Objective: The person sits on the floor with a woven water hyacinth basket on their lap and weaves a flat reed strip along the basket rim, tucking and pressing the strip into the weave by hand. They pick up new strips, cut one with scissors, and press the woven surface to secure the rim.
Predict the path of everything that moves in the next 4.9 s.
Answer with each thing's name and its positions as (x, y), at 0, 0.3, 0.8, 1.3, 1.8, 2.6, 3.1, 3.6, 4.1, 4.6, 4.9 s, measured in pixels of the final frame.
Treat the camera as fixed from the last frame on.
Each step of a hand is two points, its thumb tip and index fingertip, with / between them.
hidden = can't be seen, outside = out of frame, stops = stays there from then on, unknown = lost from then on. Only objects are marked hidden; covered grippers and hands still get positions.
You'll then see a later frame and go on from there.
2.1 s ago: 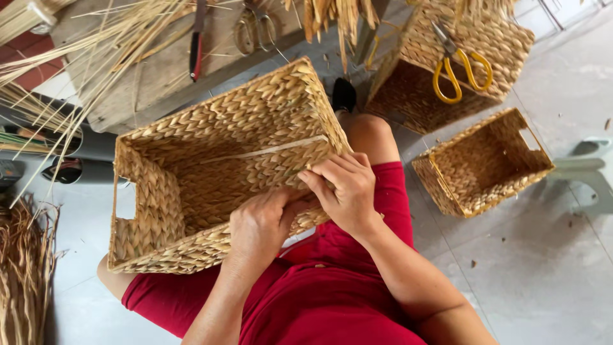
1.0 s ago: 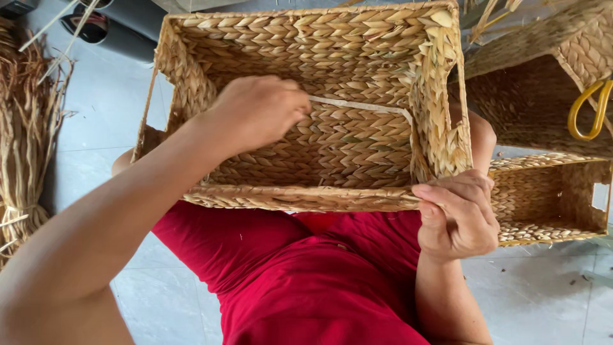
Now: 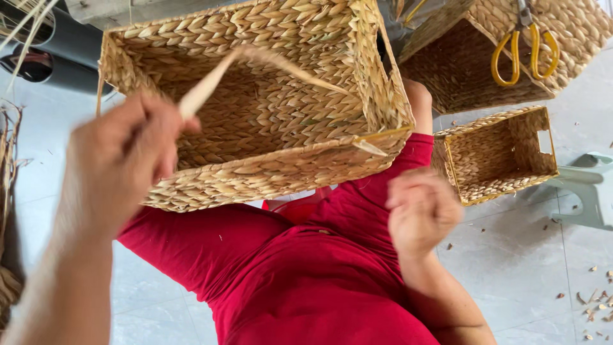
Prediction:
flat pale reed strip: (244, 53) (232, 183) (296, 221) (285, 168) (203, 137) (228, 196) (204, 249) (215, 273) (218, 272) (208, 283) (155, 281)
yellow-handled scissors: (525, 40) (525, 40) (525, 40) (525, 40) (525, 40) (522, 29) (442, 220) (293, 227) (309, 234) (301, 223) (343, 197)
left hand: (166, 119)/(185, 134) (252, 284)/(257, 285) (214, 295)/(222, 297) (107, 260)/(85, 233) (251, 182)/(272, 177) (213, 251)/(228, 239) (197, 280)/(213, 270) (194, 321)/(210, 311) (195, 315)/(213, 307) (188, 312)/(205, 308) (164, 303)/(183, 292)
right hand: (414, 188)/(401, 181) (291, 253)/(249, 239) (356, 165)/(345, 167) (438, 150)/(430, 149) (395, 195)/(379, 189) (532, 25)/(560, 10) (456, 260)/(418, 181) (301, 265)/(274, 213) (305, 259)/(285, 224) (292, 242)/(285, 215) (344, 241)/(314, 163)

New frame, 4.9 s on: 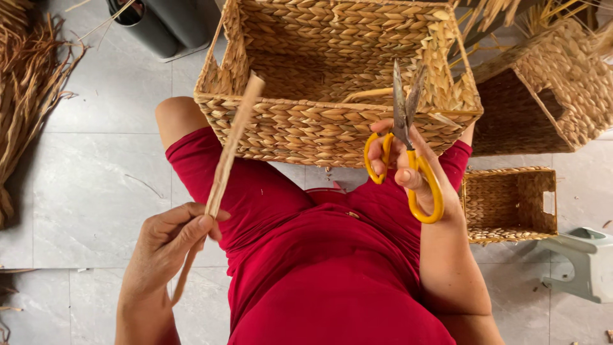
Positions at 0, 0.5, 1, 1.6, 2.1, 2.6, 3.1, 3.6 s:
flat pale reed strip: (218, 187) (207, 131) (205, 140) (290, 125) (263, 141) (490, 181) (471, 133) (481, 127)
yellow-handled scissors: (406, 149) (472, 161) (551, 115) (585, 70) stops
left hand: (208, 218)/(223, 217) (227, 161)/(238, 157) (217, 151)/(225, 143) (291, 132)/(304, 130) (290, 160)/(298, 156) (410, 178)/(412, 159) (411, 120)/(420, 109) (415, 116)/(420, 110)
right hand: (404, 179)/(380, 125) (457, 197)/(443, 132) (523, 93)/(565, 88) (517, 124)/(482, 129) (363, 208)/(361, 199) (497, 164)/(491, 151) (487, 142)/(490, 138) (480, 129)/(488, 125)

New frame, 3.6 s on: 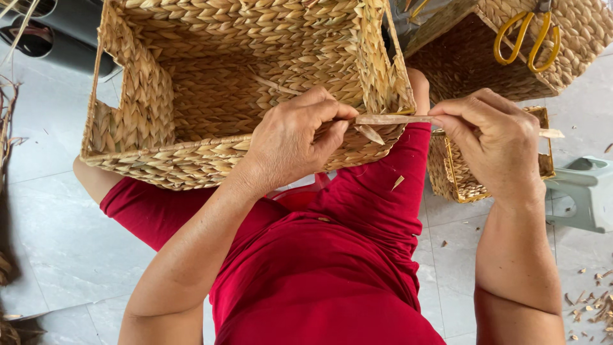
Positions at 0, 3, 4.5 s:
flat pale reed strip: (426, 120) (372, 60) (345, 68)
left hand: (346, 124)/(351, 115) (355, 114)/(344, 113) (354, 138)/(340, 99)
right hand: (430, 116)/(438, 110) (394, 11)/(387, 34) (353, 67)/(354, 79)

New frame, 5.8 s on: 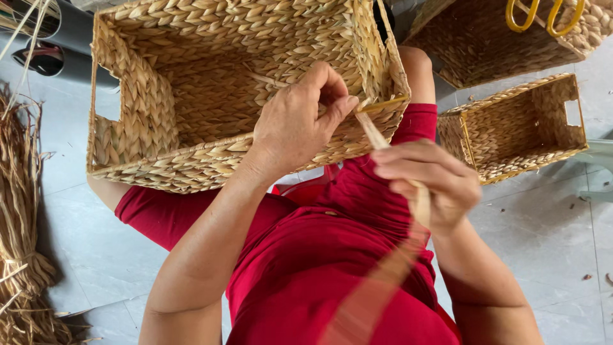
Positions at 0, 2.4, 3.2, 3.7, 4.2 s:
flat pale reed strip: (417, 196) (361, 64) (364, 66) (367, 68) (385, 71)
left hand: (353, 102)/(341, 101) (357, 121)/(339, 96) (355, 123)/(342, 97) (355, 123)/(346, 103) (340, 118)/(336, 108)
right hand: (387, 182)/(384, 162) (382, 12)/(368, 34) unknown

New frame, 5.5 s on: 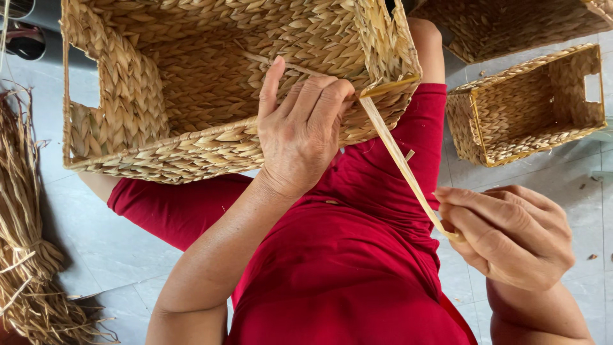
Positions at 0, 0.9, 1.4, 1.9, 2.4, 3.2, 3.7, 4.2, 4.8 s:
large woven rectangular basket: (238, 81) (236, 75) (236, 79) (236, 78) (234, 74) (228, 70) (229, 73) (223, 60) (232, 60)
flat pale reed strip: (412, 182) (365, 34) (361, 29) (364, 38) (348, 27) (408, 206) (485, 109) outside outside
left hand: (342, 93)/(346, 87) (358, 84)/(345, 87) (356, 84)/(344, 80) (360, 98)/(339, 75) (342, 82)/(339, 76) (353, 69)/(342, 81) (356, 79)/(353, 72) (339, 96)/(349, 79) (366, 85)/(353, 77)

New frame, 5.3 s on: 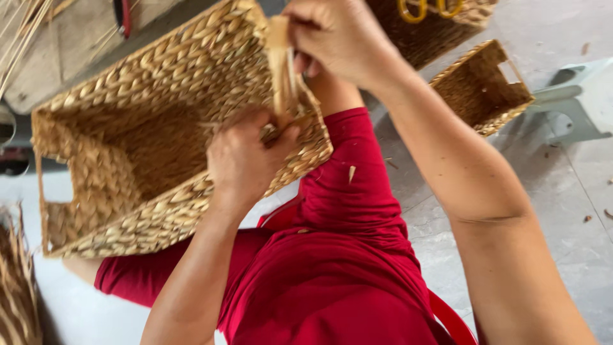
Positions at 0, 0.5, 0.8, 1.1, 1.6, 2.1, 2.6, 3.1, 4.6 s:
large woven rectangular basket: (177, 139) (179, 139) (180, 138) (180, 138) (174, 141) (199, 132) (212, 138) (185, 130) (214, 170)
flat pale reed strip: (281, 62) (284, 70) (283, 70) (284, 70) (282, 89) (290, 72) stops
left hand: (295, 131)/(280, 131) (298, 135)/(274, 127) (297, 137)/(276, 124) (297, 136)/(276, 121) (293, 139)/(277, 119) (202, 139)/(203, 117) (224, 216)/(213, 175) (51, 145)/(1, 129) (37, 243)/(48, 232)
right hand: (284, 27)/(280, 37) (287, 37)/(291, 52) (286, 34)/(289, 48) (287, 34)/(287, 42) (291, 85)/(280, 80) (347, 91)/(338, 70) (321, 60)/(322, 43) (310, 65)/(312, 49) (335, 127)/(332, 104)

